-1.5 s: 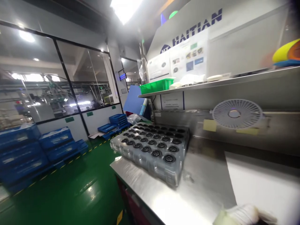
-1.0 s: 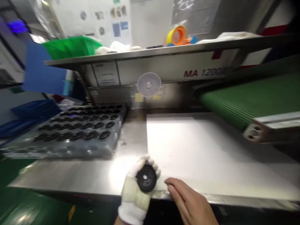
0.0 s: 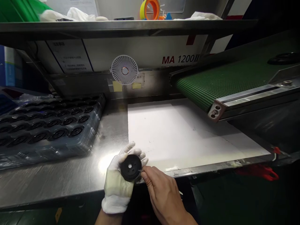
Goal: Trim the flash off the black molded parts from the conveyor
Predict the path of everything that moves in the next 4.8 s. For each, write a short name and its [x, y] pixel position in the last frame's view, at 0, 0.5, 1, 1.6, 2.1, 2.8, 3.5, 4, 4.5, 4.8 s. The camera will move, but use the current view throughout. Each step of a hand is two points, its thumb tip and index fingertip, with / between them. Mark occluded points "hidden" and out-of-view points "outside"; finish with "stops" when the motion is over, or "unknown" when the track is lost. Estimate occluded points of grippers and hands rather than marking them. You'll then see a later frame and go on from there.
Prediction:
white utility knife: [157, 179] [156, 185] [154, 185] [159, 182] [158, 183] [157, 186] [158, 186] [159, 185] [161, 187] [157, 188]
left hand: [129, 152]/[133, 144] [127, 152]/[130, 143] [127, 153]/[130, 144] [128, 153]/[132, 145] [127, 153]/[130, 144] [127, 151]/[125, 146] [126, 153]/[125, 147] [128, 153]/[131, 147] [130, 153]/[134, 147] [131, 151]/[133, 146]

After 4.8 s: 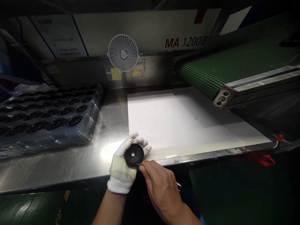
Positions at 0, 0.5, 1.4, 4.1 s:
black round molded disc: [292, 41] [292, 41] [292, 41] [266, 45]
white utility knife: [158, 174] [157, 173] [161, 170] [225, 126]
left hand: [132, 140]/[134, 135] [128, 141]/[130, 136] [129, 140]/[131, 135] [245, 46]/[227, 47]
right hand: [145, 165]/[143, 171] [146, 168]/[144, 175] [151, 163]/[155, 173] [227, 121]/[218, 122]

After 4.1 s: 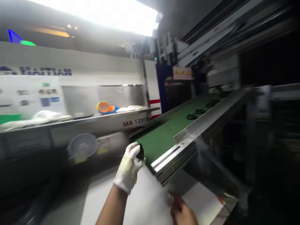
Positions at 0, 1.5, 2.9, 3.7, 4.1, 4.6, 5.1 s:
black round molded disc: [140, 152] outside outside outside outside outside outside
white utility knife: [173, 201] outside outside outside outside outside outside
left hand: [138, 147]/[137, 143] outside outside outside outside outside outside
right hand: [170, 195]/[169, 196] outside outside outside outside outside outside

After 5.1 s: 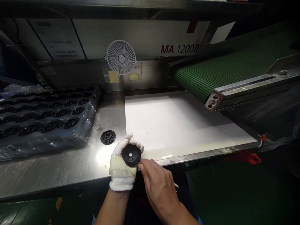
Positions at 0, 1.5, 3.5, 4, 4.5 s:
black round molded disc: [131, 155] [131, 157] [130, 154] [137, 154] [139, 160]
white utility knife: [157, 174] [157, 174] hidden hidden [175, 172]
left hand: [128, 140]/[129, 136] [127, 143]/[126, 137] [129, 140]/[128, 134] [132, 144]/[136, 133] [134, 152]/[137, 139]

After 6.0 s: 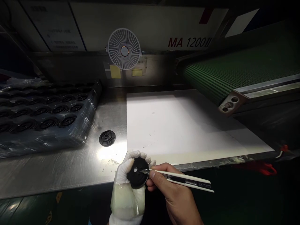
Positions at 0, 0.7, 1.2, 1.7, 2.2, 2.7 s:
black round molded disc: [138, 173] [138, 172] [138, 173] [140, 166] [142, 170] [141, 170]
white utility knife: [179, 179] [179, 180] [178, 179] [183, 174] [183, 176] [182, 184]
left hand: [136, 158]/[138, 155] [131, 158]/[136, 154] [132, 158]/[136, 153] [141, 163]/[139, 155] [148, 169]/[140, 154] [143, 168]/[134, 154]
right hand: [153, 168]/[151, 171] [153, 168]/[151, 171] [154, 169]/[152, 173] [168, 165]/[164, 163] [167, 168]/[161, 165] [164, 172]/[160, 168]

